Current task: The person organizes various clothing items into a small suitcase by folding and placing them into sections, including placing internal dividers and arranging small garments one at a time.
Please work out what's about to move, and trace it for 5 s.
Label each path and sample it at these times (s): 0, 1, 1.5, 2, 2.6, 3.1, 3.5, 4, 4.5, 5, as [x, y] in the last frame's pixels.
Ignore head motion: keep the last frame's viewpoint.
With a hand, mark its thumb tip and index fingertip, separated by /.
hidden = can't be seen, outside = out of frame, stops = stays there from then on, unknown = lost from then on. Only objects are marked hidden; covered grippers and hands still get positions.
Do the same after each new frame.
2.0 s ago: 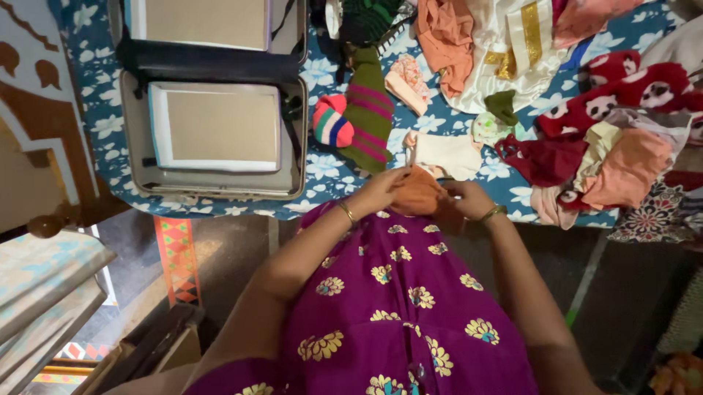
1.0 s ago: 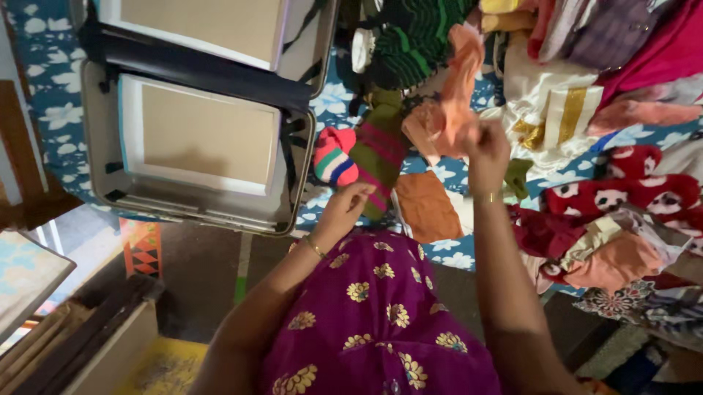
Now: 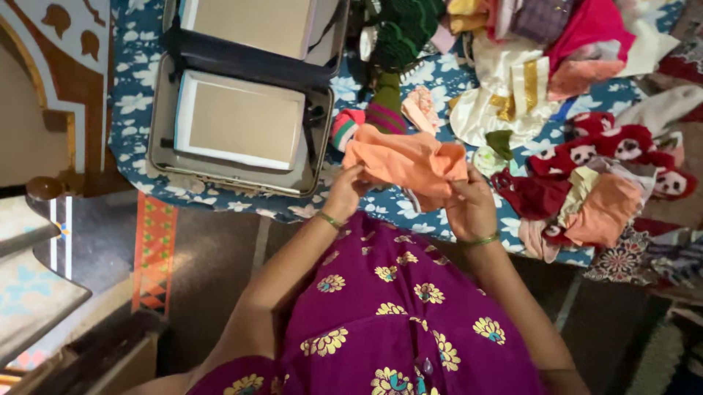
peach printed baby T-shirt: [406, 161] [428, 188] [406, 178] [425, 172] [435, 159] [422, 180] [425, 178] [419, 199] [380, 222] [393, 204]
left hand: [361, 166]/[367, 161] [344, 164]/[341, 171] [337, 152]/[322, 140] [335, 139]/[349, 132] [362, 141]/[353, 132] [357, 153]/[363, 132] [350, 151]/[362, 137] [363, 178]/[364, 162] [368, 201]/[359, 181] [379, 187]/[386, 146]
right hand: [455, 181]/[454, 162] [488, 189]/[486, 177] [468, 189]/[470, 171] [490, 168]/[489, 162] [496, 157]/[505, 133] [491, 154]/[495, 148] [488, 160]/[495, 153] [470, 174]/[482, 163] [437, 190]/[445, 179] [456, 175]/[466, 159]

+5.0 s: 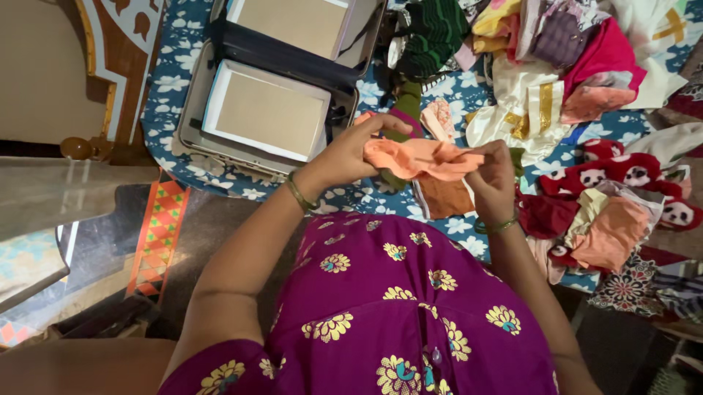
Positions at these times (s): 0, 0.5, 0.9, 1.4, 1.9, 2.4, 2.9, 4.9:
peach printed baby T-shirt: [422, 158] [417, 169] [438, 151] [456, 73] [434, 67] [373, 91] [381, 100] [456, 118]
left hand: [395, 171]/[405, 132] [416, 162]/[435, 130] [447, 141]/[442, 135] [447, 51]/[454, 54] [412, 41]/[421, 44] [317, 49]/[329, 43] [315, 67]/[329, 60] [453, 136]/[448, 140]
right hand: [467, 169]/[478, 153] [462, 152]/[471, 124] [480, 151]/[495, 133] [408, 162]/[426, 147] [412, 142]/[397, 136] [447, 147]/[448, 135] [463, 138]/[467, 130] outside

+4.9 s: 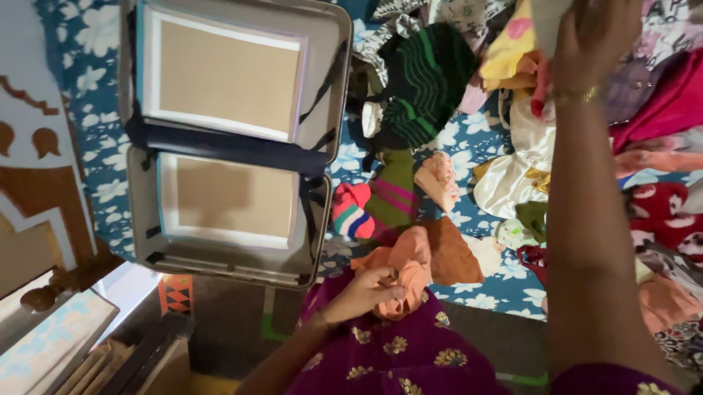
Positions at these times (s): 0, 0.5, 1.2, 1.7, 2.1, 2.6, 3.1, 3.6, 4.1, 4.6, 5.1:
peach printed baby T-shirt: [406, 269] [387, 268] [360, 262] [333, 250] [313, 217] [271, 199] [273, 206] [265, 195] stops
white baby shorts: hidden [400, 370] outside outside [296, 342] [258, 288] [296, 292] [221, 329] [231, 323] [267, 341] [279, 356]
left hand: [403, 291]/[399, 289] [366, 360]/[367, 339] outside/[274, 390] outside/[231, 389] [192, 343]/[195, 335] [187, 309]/[197, 307] [199, 307]/[207, 296] [195, 296]/[218, 285] [232, 331]/[232, 306] [230, 350]/[227, 331] [244, 394]/[235, 378]
right hand: [582, 10]/outside [397, 358]/[366, 329] [337, 392]/[326, 365] [314, 385]/[313, 359] [290, 325]/[292, 303] [257, 310]/[246, 294] [296, 289]/[302, 267] [225, 361]/[212, 329] [241, 356]/[236, 331] [288, 321]/[288, 311] [312, 338]/[311, 329]

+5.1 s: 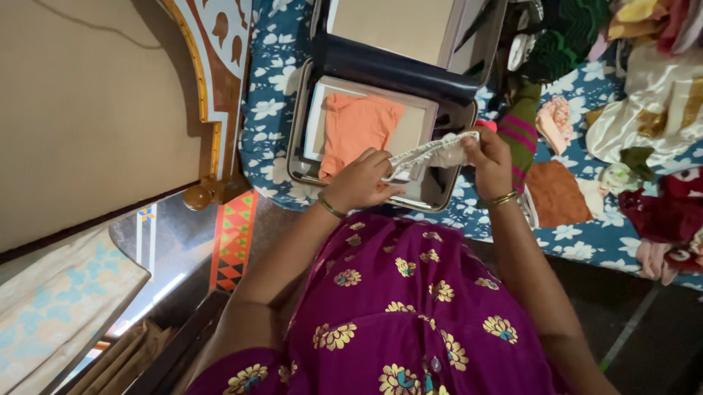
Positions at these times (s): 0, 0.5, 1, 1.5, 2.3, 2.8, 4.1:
white baby shorts: [433, 155] [435, 164] [417, 162] [383, 160] [345, 138] [336, 123] [332, 119]
left hand: [398, 185]/[388, 174] [393, 183]/[393, 170] [384, 180]/[399, 153] [383, 166]/[373, 145] [316, 125]/[317, 129] [306, 97]/[307, 111] [311, 125]/[296, 113]
right hand: [466, 139]/[462, 137] [469, 145]/[465, 143] [436, 167]/[439, 159] [391, 190]/[385, 175] [366, 132]/[371, 122] [355, 124]/[361, 98] [354, 123]/[360, 103]

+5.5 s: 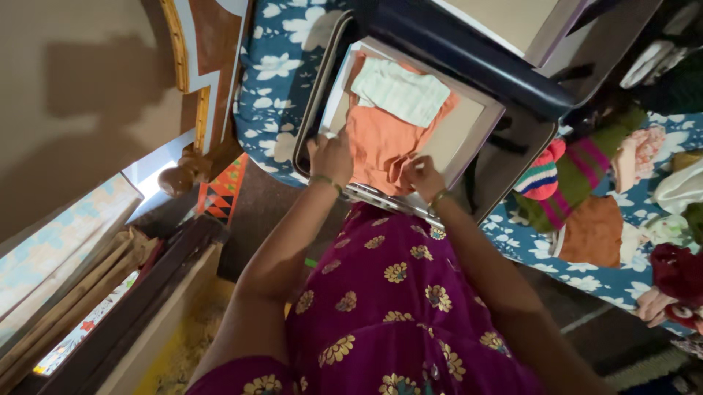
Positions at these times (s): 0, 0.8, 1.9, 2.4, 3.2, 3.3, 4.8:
peach printed baby T-shirt: [387, 139] [400, 129] [370, 109] [360, 75] [377, 81] stops
white baby shorts: [400, 91] [400, 91] [371, 78] hidden hidden hidden hidden
left hand: [348, 153]/[343, 128] [363, 103]/[361, 116] [352, 134]/[343, 129] [387, 131]/[366, 104] [425, 104]/[410, 66] [437, 124]/[425, 89] [464, 132]/[472, 108]
right hand: [407, 168]/[418, 161] [451, 129]/[444, 135] [401, 95]/[409, 69] [395, 87]/[390, 60] [577, 165]/[586, 153] [619, 127]/[645, 121] [641, 52]/outside

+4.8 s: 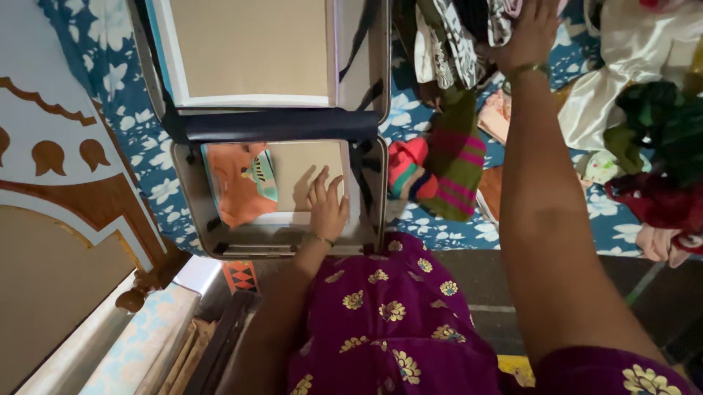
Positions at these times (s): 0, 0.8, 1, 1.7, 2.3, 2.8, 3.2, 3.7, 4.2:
folded black and letter-print clothes: [478, 31] [559, 20] [553, 47] [621, 167] [577, 234] [383, 277] [386, 290] [386, 288] [400, 295]
folded light pink garment: hidden hidden hidden hidden hidden [444, 259] [451, 274] [446, 316] [619, 256]
left hand: [346, 198]/[342, 177] [355, 188]/[357, 172] [383, 195]/[390, 185] [411, 205]/[418, 190] [474, 208]/[484, 176] [425, 230]/[439, 195] [423, 238]/[443, 209] [408, 258]/[432, 236] [383, 283]/[408, 269]
right hand: [484, 47]/outside [593, 41]/[610, 19] [603, 90]/[609, 73] [695, 228]/outside outside [404, 352]/[407, 314] [421, 356]/[406, 324] [429, 358]/[415, 328] [665, 289]/[678, 249]

